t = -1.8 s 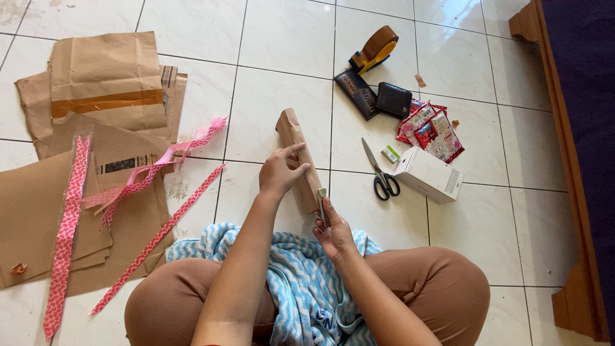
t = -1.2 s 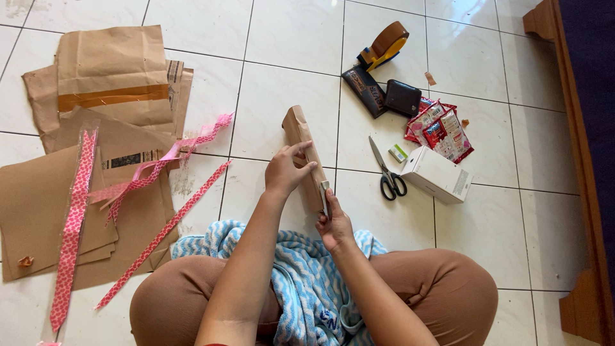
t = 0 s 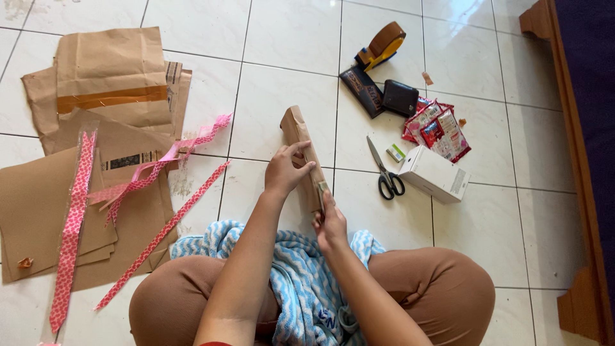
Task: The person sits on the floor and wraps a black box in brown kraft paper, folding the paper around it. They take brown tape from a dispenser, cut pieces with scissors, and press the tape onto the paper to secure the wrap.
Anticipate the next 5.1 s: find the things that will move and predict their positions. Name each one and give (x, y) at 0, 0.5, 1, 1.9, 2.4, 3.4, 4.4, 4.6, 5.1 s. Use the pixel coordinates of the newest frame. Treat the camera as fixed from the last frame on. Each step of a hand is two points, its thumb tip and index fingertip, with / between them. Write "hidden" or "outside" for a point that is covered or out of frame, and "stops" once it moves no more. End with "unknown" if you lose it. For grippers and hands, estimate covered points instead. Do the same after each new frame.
brown kraft paper-wrapped box: (304, 158) (306, 159) (307, 161) (312, 166) (303, 160) (292, 161) stops
small metal stapler: (323, 197) (349, 164) (350, 169) hidden hidden (356, 196) stops
left hand: (314, 166)/(308, 143) (313, 165)/(307, 143) (313, 164)/(308, 143) (299, 167)/(313, 157) (294, 160)/(286, 143) (284, 166)/(273, 153) (298, 175)/(291, 162) (299, 175)/(289, 161) (301, 179)/(280, 157)
right hand: (327, 193)/(321, 198) (346, 167)/(350, 168) (338, 165)/(347, 156) (323, 177)/(321, 164) (315, 173)/(319, 161) (306, 172)/(303, 165) (305, 173)/(303, 165) (305, 175)/(302, 162) (305, 182)/(298, 165)

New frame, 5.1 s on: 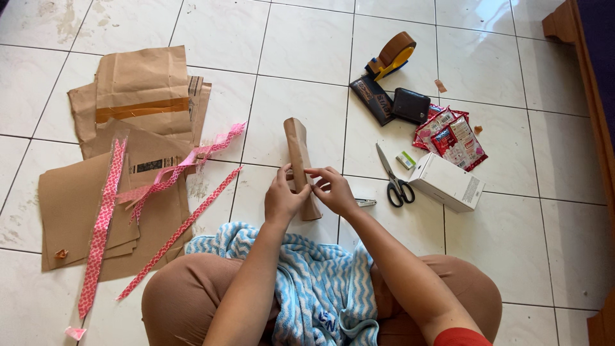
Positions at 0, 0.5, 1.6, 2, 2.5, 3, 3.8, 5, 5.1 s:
small metal stapler: (363, 203) (363, 203) (350, 198) (332, 239) (323, 224) (326, 220) (322, 204) (337, 227) (361, 195)
left hand: (309, 185)/(289, 163) (309, 178)/(307, 172) (316, 184)/(314, 169) (316, 188)/(312, 170) (318, 188)/(312, 170) (319, 188)/(313, 171) (314, 184)/(311, 171) stops
right hand: (312, 187)/(306, 171) (312, 185)/(313, 167) (349, 206)/(353, 197) (333, 236)/(330, 234) (326, 228)/(323, 222) (330, 222)/(327, 216) (327, 208)/(334, 211) (344, 230)/(349, 230) (366, 203)/(374, 198)

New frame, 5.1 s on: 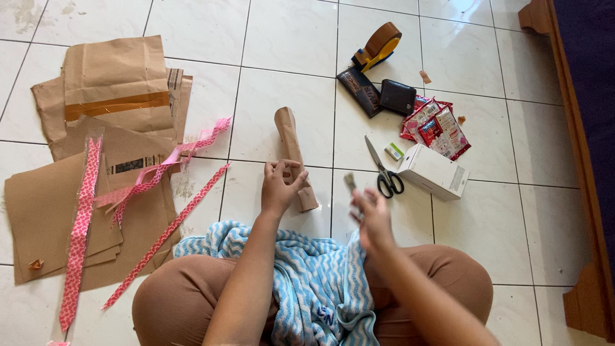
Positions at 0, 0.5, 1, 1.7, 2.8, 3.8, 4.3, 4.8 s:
brown kraft paper-wrapped box: (294, 159) (299, 159) (298, 168) (298, 168) (274, 155) stops
small metal stapler: (353, 188) (351, 171) stops
yellow and blue dispenser with brown tape: (378, 47) (378, 47) (378, 47) (378, 47) (378, 47) (357, 73) (336, 130) (337, 129)
left hand: (307, 174)/(297, 167) (285, 171)/(269, 156) (286, 182)/(276, 164) (296, 185)/(275, 162) (309, 164)/(287, 134) (305, 156)/(292, 132) (321, 169)/(316, 142) (345, 142)/(356, 133)
right hand: (357, 196)/(364, 191) (351, 179)/(356, 171) (314, 180)/(321, 163) (310, 194)/(318, 163) (334, 118)/(343, 102) (357, 103)/(359, 91) (350, 154)/(340, 133) (350, 153)/(348, 163)

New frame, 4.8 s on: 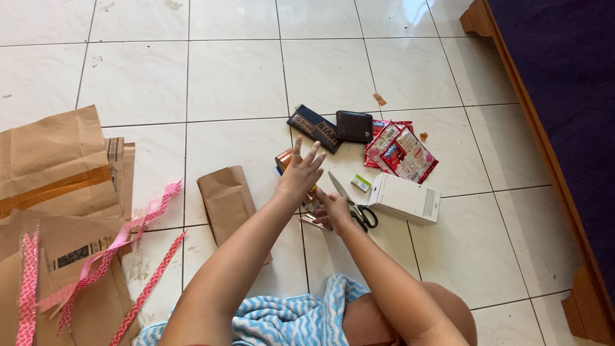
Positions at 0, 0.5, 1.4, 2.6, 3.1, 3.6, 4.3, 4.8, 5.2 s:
small piece of brown tape: hidden hidden hidden hidden hidden hidden (350, 162) (343, 167) (294, 241)
left hand: (308, 182)/(318, 170) (311, 183)/(308, 185) (303, 192)/(318, 165) (303, 191)/(315, 161) (303, 190)/(308, 160) (303, 189)/(309, 159) (317, 185)/(316, 178) (328, 179)/(333, 188) (283, 237)/(306, 259)
right hand: (318, 190)/(318, 198) (313, 188)/(312, 192) (334, 181)/(336, 184) (329, 164)/(318, 168) (319, 163)/(314, 171) (319, 161)/(315, 170) (355, 153)/(354, 162) (347, 161)/(358, 138) (286, 254)/(296, 181)

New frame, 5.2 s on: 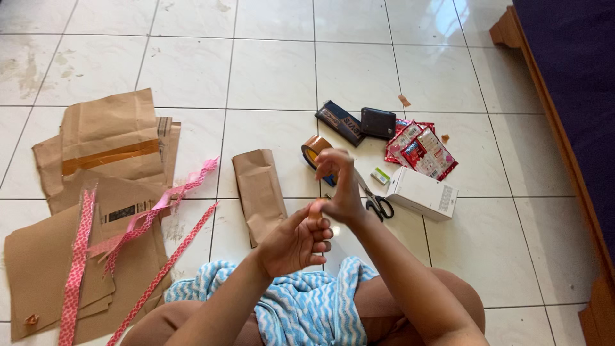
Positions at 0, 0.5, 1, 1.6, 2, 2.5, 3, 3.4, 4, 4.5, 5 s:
small piece of brown tape: (318, 208) (301, 234) (285, 221) (301, 167) (290, 169) (291, 167) (279, 191) (281, 192) (281, 193) (281, 193) (286, 192)
left hand: (307, 207)/(327, 226) (294, 229)/(299, 235) (279, 223)/(276, 221) (269, 199)/(267, 176) (279, 206)/(269, 182) (274, 199)/(264, 177) (283, 209)/(258, 173) (286, 210)/(267, 175) (285, 206)/(279, 183) (286, 207)/(276, 183) (290, 211)/(284, 186)
right hand: (312, 214)/(325, 155) (299, 245)/(289, 201) (291, 219)/(291, 218) (296, 192)/(299, 171) (283, 202)/(289, 171) (286, 200)/(289, 171) (283, 189)/(285, 191) (285, 191)/(288, 193) (283, 192)/(289, 194) (279, 194)/(288, 193) (288, 182)/(296, 187)

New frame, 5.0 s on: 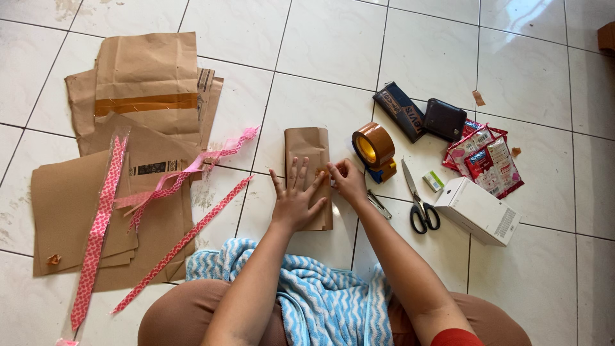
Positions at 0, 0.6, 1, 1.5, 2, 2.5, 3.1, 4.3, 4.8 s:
left hand: (326, 199)/(324, 171) (324, 199)/(315, 167) (326, 199)/(316, 167) (329, 204)/(317, 166) (335, 211)/(319, 164) (334, 195)/(314, 160) (322, 166)/(320, 164) (317, 172)/(305, 160) (318, 169)/(306, 155)
right hand: (328, 167)/(333, 172) (327, 172)/(331, 176) (330, 172)/(334, 176) (328, 171)/(333, 177) (328, 172)/(329, 177) (339, 161)/(336, 166) (336, 163)/(329, 166) (332, 167)/(334, 159) (328, 173)/(329, 175)

